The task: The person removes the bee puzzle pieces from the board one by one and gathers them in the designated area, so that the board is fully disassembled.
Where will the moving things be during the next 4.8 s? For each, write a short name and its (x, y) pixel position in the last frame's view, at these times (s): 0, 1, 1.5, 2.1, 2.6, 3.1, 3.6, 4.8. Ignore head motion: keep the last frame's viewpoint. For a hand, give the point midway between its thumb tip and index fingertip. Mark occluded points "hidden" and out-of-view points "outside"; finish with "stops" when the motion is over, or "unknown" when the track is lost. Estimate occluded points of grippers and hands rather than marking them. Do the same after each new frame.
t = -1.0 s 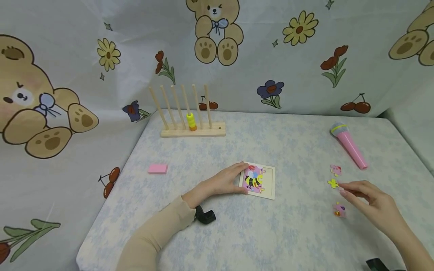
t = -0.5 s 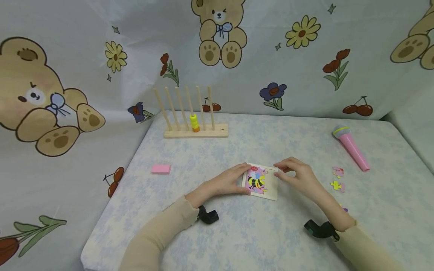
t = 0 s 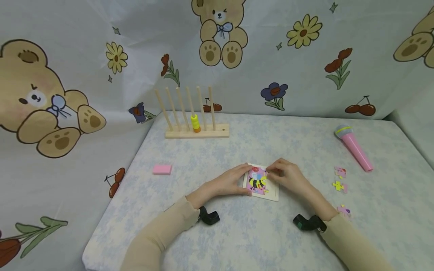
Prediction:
pink puzzle piece with blue wing tip: (262, 173) (262, 173) (263, 173) (262, 173) (261, 173) (261, 172) (261, 173) (320, 170)
right hand: (271, 173) (271, 174) (272, 174) (270, 172) (267, 174) (266, 175) (266, 175) (325, 172)

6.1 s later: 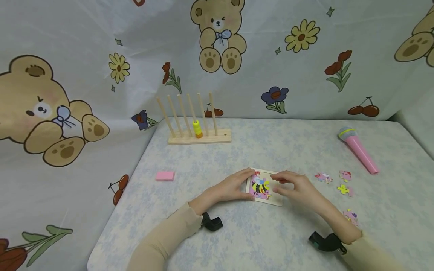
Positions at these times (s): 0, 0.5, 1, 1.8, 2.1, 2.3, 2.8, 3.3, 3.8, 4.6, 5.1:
yellow, black and blue puzzle piece: (264, 186) (263, 185) (263, 185) (262, 184) (263, 184) (263, 183) (292, 180) (325, 193) (327, 197) stops
right hand: (276, 183) (270, 186) (270, 186) (268, 186) (269, 186) (269, 184) (296, 181) (331, 192) (333, 198) (327, 189) (272, 191)

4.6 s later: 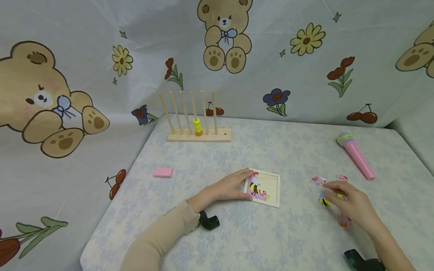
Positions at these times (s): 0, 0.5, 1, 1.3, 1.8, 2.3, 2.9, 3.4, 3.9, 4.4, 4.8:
pink puzzle piece with bee legs: (262, 196) (262, 196) (260, 197) (260, 196) (260, 196) (261, 196) (261, 195) (262, 195) (278, 194) (323, 209) (322, 216)
right hand: (325, 192) (271, 192) (264, 197) (266, 197) (266, 197) (266, 197) (265, 197) (265, 196) (284, 197) (328, 212) (327, 218)

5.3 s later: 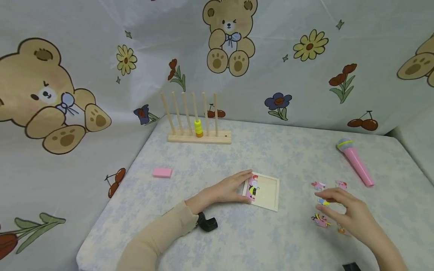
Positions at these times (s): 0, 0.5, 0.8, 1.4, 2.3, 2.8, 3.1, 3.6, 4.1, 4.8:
right hand: (319, 205) (268, 182) (263, 183) (262, 184) (260, 180) stops

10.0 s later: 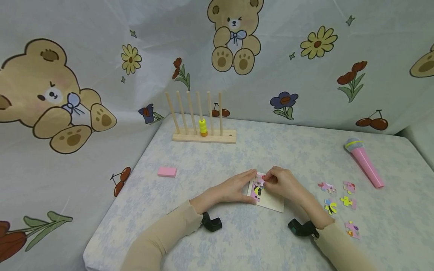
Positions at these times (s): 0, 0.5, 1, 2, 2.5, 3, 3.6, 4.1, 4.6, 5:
pink corner puzzle piece with red flower: (261, 179) (301, 181) stops
pink puzzle piece with striped bee tail: (257, 190) (257, 190) (257, 190) (257, 189) (257, 189) (258, 187) (260, 187) (263, 185) (294, 192) (299, 199)
right hand: (270, 183) (307, 186) (309, 187) (264, 190) (263, 188) (263, 187) (263, 188) (268, 186) (298, 194) (304, 201)

